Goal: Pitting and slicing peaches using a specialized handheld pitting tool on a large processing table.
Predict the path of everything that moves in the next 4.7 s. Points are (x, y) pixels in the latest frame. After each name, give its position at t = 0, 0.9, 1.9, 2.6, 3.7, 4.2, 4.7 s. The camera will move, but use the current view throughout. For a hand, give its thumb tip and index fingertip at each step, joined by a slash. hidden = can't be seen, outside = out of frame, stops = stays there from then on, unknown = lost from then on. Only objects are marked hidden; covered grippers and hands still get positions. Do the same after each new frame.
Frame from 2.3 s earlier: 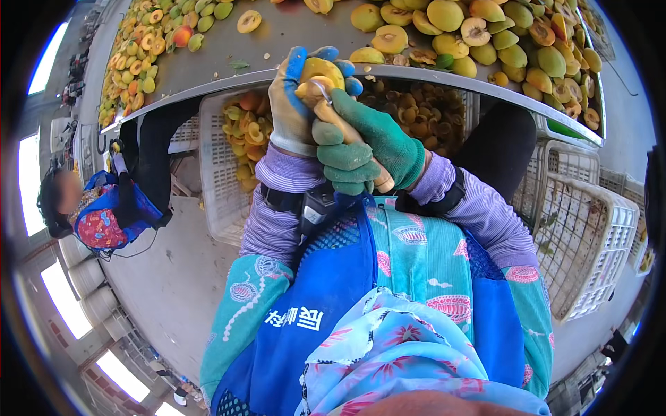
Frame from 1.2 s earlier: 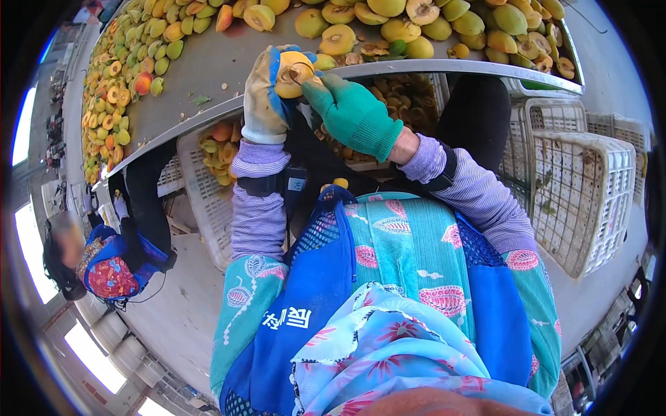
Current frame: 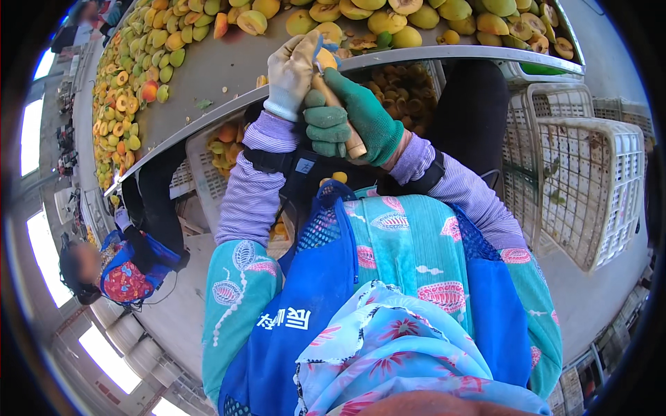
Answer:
wooden-handled pitting tool: (336, 110) (322, 157) (379, 103) (338, 64) (342, 111) (326, 137) (354, 68)
yellow peach half: (324, 61) (294, 111) hidden hidden hidden hidden hidden
yellow peach half: (301, 23) (301, 23) (292, 21) (320, 48) (318, 62) (272, 95) hidden
yellow peach half: (308, 62) (308, 62) (308, 62) (308, 62) (308, 62) (308, 62) (304, 45)
left hand: (310, 35)/(320, 38) (292, 83)/(305, 86) (297, 25)/(286, 10) (294, 33)/(314, 28) (292, 32)/(317, 41) (231, 75)/(260, 68) (298, 29)/(300, 23)
right hand: (331, 70)/(324, 102) (301, 115)/(304, 154) (368, 70)/(360, 95) (330, 65)/(339, 74) (331, 71)/(331, 105) (310, 90)/(316, 136) (348, 70)/(348, 86)

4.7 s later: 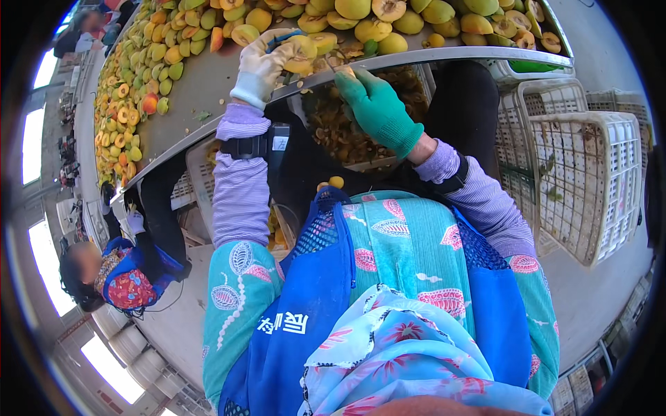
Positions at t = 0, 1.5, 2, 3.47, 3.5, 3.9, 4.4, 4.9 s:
wooden-handled pitting tool: (347, 75) (347, 118) (367, 145) (330, 93) (330, 93) (347, 109) (343, 118) (353, 154)
yellow peach half: (299, 53) (336, 66) (217, 152) hidden hidden hidden hidden hidden
yellow peach half: (324, 43) (324, 43) (324, 43) (335, 60) (335, 59) (342, 60) (320, 69) hidden
left hand: (293, 38)/(295, 32) (328, 38)/(338, 48) (212, 113)/(212, 116) (323, 31)/(323, 37) (324, 30)/(324, 36) (340, 31)/(346, 40) (295, 39)/(326, 49) (223, 112)/(213, 108)
right hand: (341, 76)/(342, 92) (335, 78)/(330, 114) (350, 107)/(345, 136) (332, 70)/(324, 106) (333, 70)/(325, 106) (340, 66)/(330, 102) (329, 81)/(327, 118) (330, 120)/(334, 148)

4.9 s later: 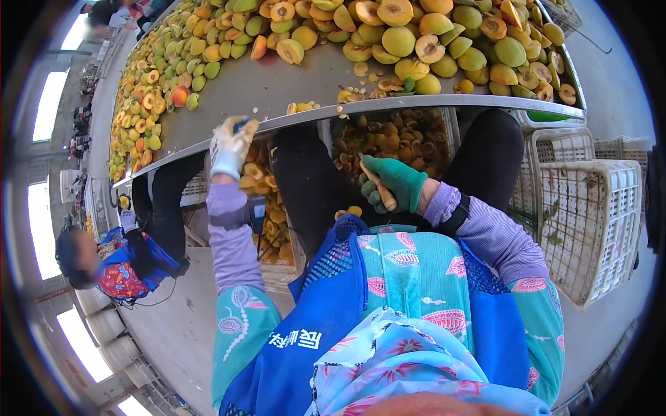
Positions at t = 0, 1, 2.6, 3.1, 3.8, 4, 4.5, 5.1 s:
wooden-handled pitting tool: (378, 183) (347, 83) (372, 142) (363, 139) (380, 173) (386, 137) (358, 101) (362, 114)
yellow-green peach half: (290, 50) (340, 73) (370, 95) (354, 91) hidden hidden hidden hidden
yellow peach half: (304, 37) (304, 37) (304, 37) (304, 37) (304, 37) (320, 43) (339, 90) (360, 101)
left hand: (254, 123)/(244, 117) (311, 50)/(330, 49) (359, 65)/(373, 77) (332, 63)/(362, 75) (277, 82)/(258, 79) (319, 44)/(295, 33) (316, 70)/(338, 66) (348, 72)/(353, 77)
right hand: (360, 149)/(361, 175) (346, 85)/(351, 93) (366, 107)/(359, 137) (360, 106)/(353, 132) (368, 142)/(369, 167) (370, 112)/(373, 142) (351, 101)/(355, 111) (359, 114)/(354, 136)

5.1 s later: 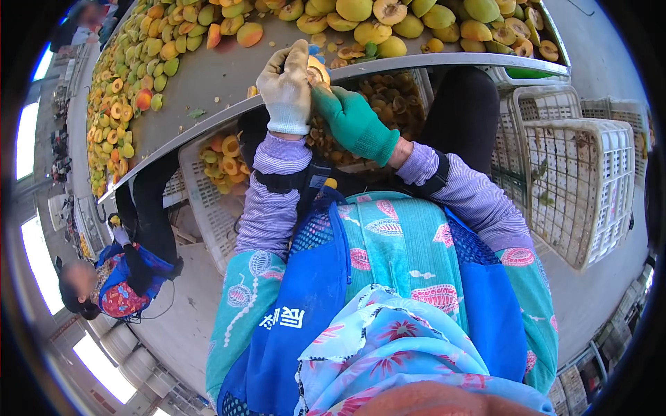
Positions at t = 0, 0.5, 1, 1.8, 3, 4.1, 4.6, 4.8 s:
wooden-handled pitting tool: (321, 87) (326, 87) (325, 76) (341, 108) (314, 130) (357, 145) (332, 65) (308, 67)
yellow peach half: (315, 74) (323, 72) (327, 65) (337, 59) (289, 88) hidden hidden hidden
orange-blushed peach half: (250, 34) (250, 34) (250, 34) (250, 34) (250, 34) (250, 34) (250, 42) (278, 57)
left hand: (301, 45)/(308, 50) (314, 39)/(318, 44) (300, 37)/(309, 40) (339, 30)/(343, 38) (270, 52)/(300, 61) (217, 108)/(213, 110) (247, 31)/(257, 28) (253, 40)/(282, 35)
right hand: (316, 88)/(316, 111) (321, 85)/(321, 114) (326, 78)/(320, 92) (337, 64)/(329, 97) (302, 93)/(301, 124) (343, 117)/(339, 144) (324, 64)/(331, 83) (301, 74)/(316, 77)

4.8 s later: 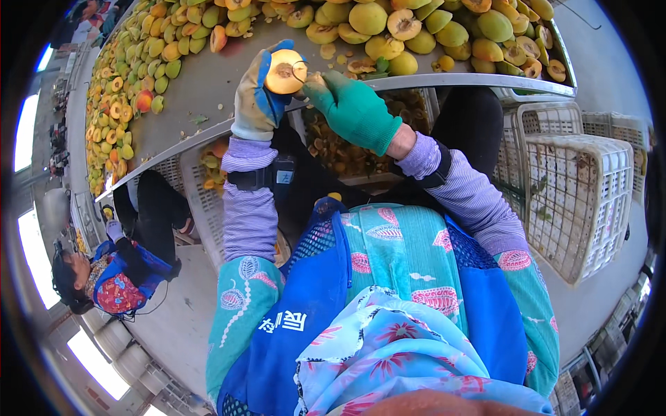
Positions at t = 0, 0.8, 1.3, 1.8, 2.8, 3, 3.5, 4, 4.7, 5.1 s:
wooden-handled pitting tool: (314, 81) (320, 87) (337, 130) (337, 133) (325, 75) (331, 82) (333, 104) (361, 128) (334, 154) (344, 155)
orange-blushed peach half: (285, 72) (316, 75) (324, 77) (306, 84) hidden hidden hidden hidden hidden hidden
yellow peach half: hidden hidden hidden hidden (311, 66) (318, 71) (330, 76) (347, 69) (319, 101) (266, 126)
left hand: (258, 52)/(288, 45) (284, 58)/(309, 49) (299, 51)/(313, 56) (276, 53)/(307, 55) (279, 51)/(311, 42) (281, 53)/(317, 46) (309, 46)/(319, 53) (345, 39)/(359, 56) (306, 65)/(324, 79) (256, 92)/(277, 100)
right hand: (308, 90)/(322, 91) (316, 92)/(317, 105) (326, 88)/(316, 124) (330, 89)/(330, 122) (321, 80)/(335, 81) (327, 85)/(338, 89) (327, 94)/(325, 117) (360, 84)/(357, 116) (325, 114)/(322, 152) (335, 114)/(341, 158)

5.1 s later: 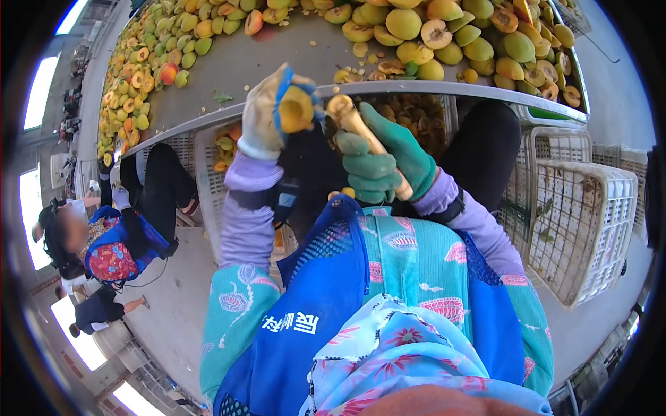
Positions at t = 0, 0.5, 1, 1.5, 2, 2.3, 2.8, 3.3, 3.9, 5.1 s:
wooden-handled pitting tool: (371, 146) (385, 142) (344, 83) (353, 86) (357, 89) (365, 93) (369, 98) (369, 94) (382, 132) (382, 155)
orange peach half: (253, 23) (285, 38) (331, 64) (345, 75) (353, 80) (358, 89) (358, 93) (362, 90) (369, 76) (278, 119)
left hand: (292, 74)/(309, 86) (271, 36)/(267, 22) (325, 53)/(332, 40) (349, 69)/(349, 52) (343, 74)/(346, 51) (329, 65)/(355, 56) (356, 74)/(364, 66) (352, 72)/(364, 63) (342, 56)/(354, 52) (260, 82)/(290, 90)
right hand: (367, 106)/(368, 147) (372, 112)/(371, 140) (339, 91)/(352, 92) (348, 95)/(359, 96) (359, 94)/(351, 115) (361, 98)/(366, 106) (364, 98)/(365, 110) (365, 99)/(375, 108) (367, 93)/(359, 127) (374, 118)/(366, 154)

